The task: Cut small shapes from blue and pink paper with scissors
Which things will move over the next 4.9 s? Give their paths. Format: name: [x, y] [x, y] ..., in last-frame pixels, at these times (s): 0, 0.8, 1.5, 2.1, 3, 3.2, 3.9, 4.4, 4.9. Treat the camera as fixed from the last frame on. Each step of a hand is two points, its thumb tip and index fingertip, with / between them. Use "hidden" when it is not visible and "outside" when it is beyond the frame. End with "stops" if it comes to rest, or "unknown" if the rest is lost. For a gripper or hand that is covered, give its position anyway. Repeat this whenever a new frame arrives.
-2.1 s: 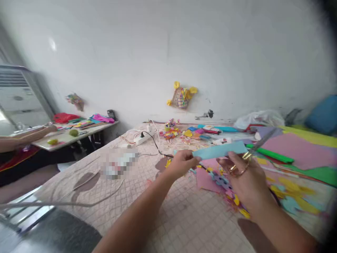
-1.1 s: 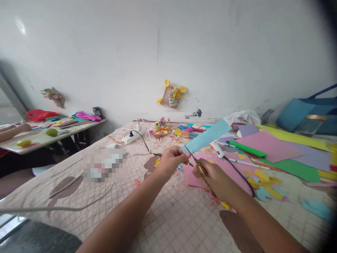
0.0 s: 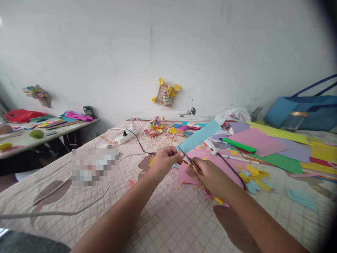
light blue paper strip: [199, 137] [187, 125] [184, 137] [180, 125] [199, 140] [200, 139] [198, 138] [192, 139] [193, 139]
gold-handled scissors: [192, 165] [194, 160] [194, 155] [193, 162] [195, 165] stops
left hand: [186, 155]/[180, 158] [173, 139]/[169, 144] [171, 148]/[166, 151] [176, 146]/[171, 148] [187, 155]/[184, 158] [187, 155]/[184, 159] [187, 155]/[184, 160] [181, 151]/[179, 154] [181, 152]/[181, 155]
right hand: [185, 169]/[194, 174] [186, 164]/[199, 169] [187, 162]/[201, 166] [188, 165]/[196, 175] [187, 169]/[194, 173] [186, 169]/[193, 173] [186, 169]/[195, 175] [187, 169]/[197, 176] [187, 169]/[197, 176]

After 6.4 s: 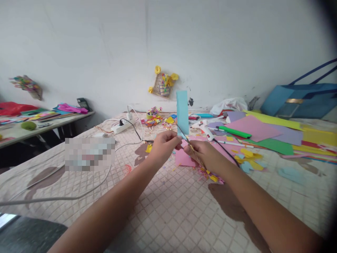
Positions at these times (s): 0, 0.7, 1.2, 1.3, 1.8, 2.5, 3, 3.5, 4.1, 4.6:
light blue paper strip: [182, 114] [183, 111] [176, 117] [175, 118] [172, 119] [168, 122] [168, 126] [167, 125] [167, 129] [168, 132]
left hand: [183, 138]/[180, 143] [182, 136]/[181, 140] [177, 133]/[176, 138] [177, 134]/[176, 139] [178, 137]/[176, 142] [180, 139]/[179, 141] [183, 139]/[180, 143] [179, 131]/[177, 134] [181, 133]/[180, 137] [185, 135]/[182, 139]

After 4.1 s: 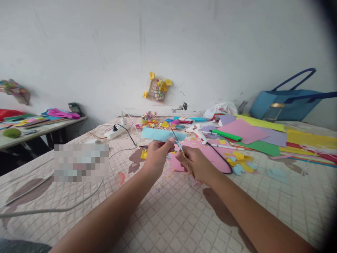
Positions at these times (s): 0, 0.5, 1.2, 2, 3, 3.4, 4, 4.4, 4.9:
light blue paper strip: [161, 135] [162, 138] [163, 139] [173, 135] [211, 126] [173, 154] [186, 147] [185, 144] [178, 139]
gold-handled scissors: [182, 150] [181, 152] [181, 151] [189, 150] [244, 152] [197, 137] [213, 141] [214, 141] [204, 139]
left hand: [175, 139]/[173, 143] [178, 141]/[175, 145] [180, 143]/[177, 146] [190, 139]/[187, 149] [231, 137]/[223, 140] [176, 164]/[177, 172] [178, 156]/[175, 158] [176, 149]/[173, 152] [168, 142]/[166, 147]
right hand: [174, 153]/[182, 162] [171, 154]/[178, 161] [171, 154]/[176, 161] [180, 150]/[180, 159] [248, 144]/[227, 158] [187, 137]/[190, 148] [194, 139]/[197, 145] [195, 139]/[198, 141] [194, 140]/[192, 153]

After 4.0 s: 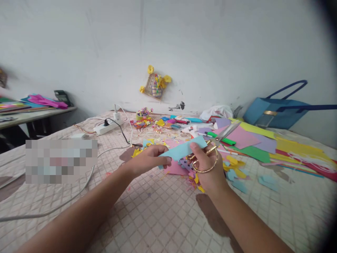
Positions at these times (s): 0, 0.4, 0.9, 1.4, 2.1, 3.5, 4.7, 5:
light blue paper strip: [182, 150] [181, 147] [175, 141] [159, 128] [179, 140] [183, 141] [181, 138] [178, 137]
gold-handled scissors: [212, 147] [213, 147] [202, 143] [176, 161] [178, 163] [179, 166] stops
left hand: [173, 160]/[170, 162] [172, 152]/[168, 155] [164, 143]/[161, 149] [149, 133]/[149, 139] [165, 145]/[163, 149] [170, 151]/[169, 157] [169, 149]/[167, 155] [171, 151]/[169, 157]
right hand: [192, 143]/[194, 149] [192, 143]/[195, 145] [192, 143]/[189, 157] [171, 166]/[178, 177] [172, 167]/[176, 179] [168, 169]/[175, 177] stops

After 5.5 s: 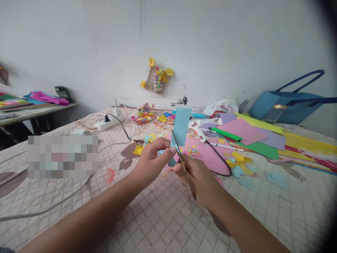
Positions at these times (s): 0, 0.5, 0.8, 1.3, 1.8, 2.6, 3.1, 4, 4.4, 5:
light blue paper strip: [180, 132] [177, 133] [174, 133] [169, 131] [169, 133] [167, 137] [166, 139] [169, 141] [169, 141] [166, 139]
left hand: [175, 150]/[172, 156] [173, 146]/[173, 151] [169, 143]/[167, 150] [172, 146]/[168, 155] [172, 148]/[171, 154] [174, 149]/[171, 152] [170, 144]/[170, 147] [174, 145]/[172, 152] [174, 146]/[174, 154] [173, 143]/[172, 149]
right hand: [172, 164]/[180, 173] [173, 165]/[178, 173] [169, 166]/[179, 176] [170, 166]/[178, 174] [169, 168]/[178, 174] [169, 168]/[177, 174] [168, 168]/[176, 174] [168, 166]/[180, 176] [170, 165]/[183, 179] [169, 165]/[173, 169]

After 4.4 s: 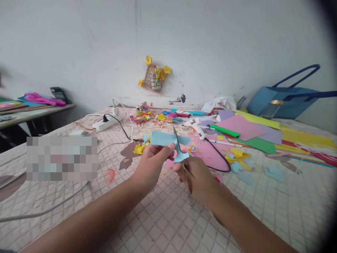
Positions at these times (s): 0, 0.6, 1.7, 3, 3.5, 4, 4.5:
light blue paper strip: [168, 139] [165, 137] [167, 139] [168, 141] [158, 132] [152, 143] [163, 148]
gold-handled scissors: [182, 162] [181, 162] [183, 160] [183, 159] [192, 152] [178, 151] [170, 151]
left hand: [174, 144]/[173, 152] [172, 141]/[171, 147] [175, 143]/[175, 149] [177, 145]/[180, 148] [162, 134]/[160, 140] [155, 145]/[156, 147] unknown
right hand: [170, 163]/[183, 176] [169, 163]/[173, 167] [170, 162]/[172, 164] [170, 161]/[172, 164] [181, 155]/[186, 163] [180, 160]/[180, 157] [175, 162]/[174, 159]

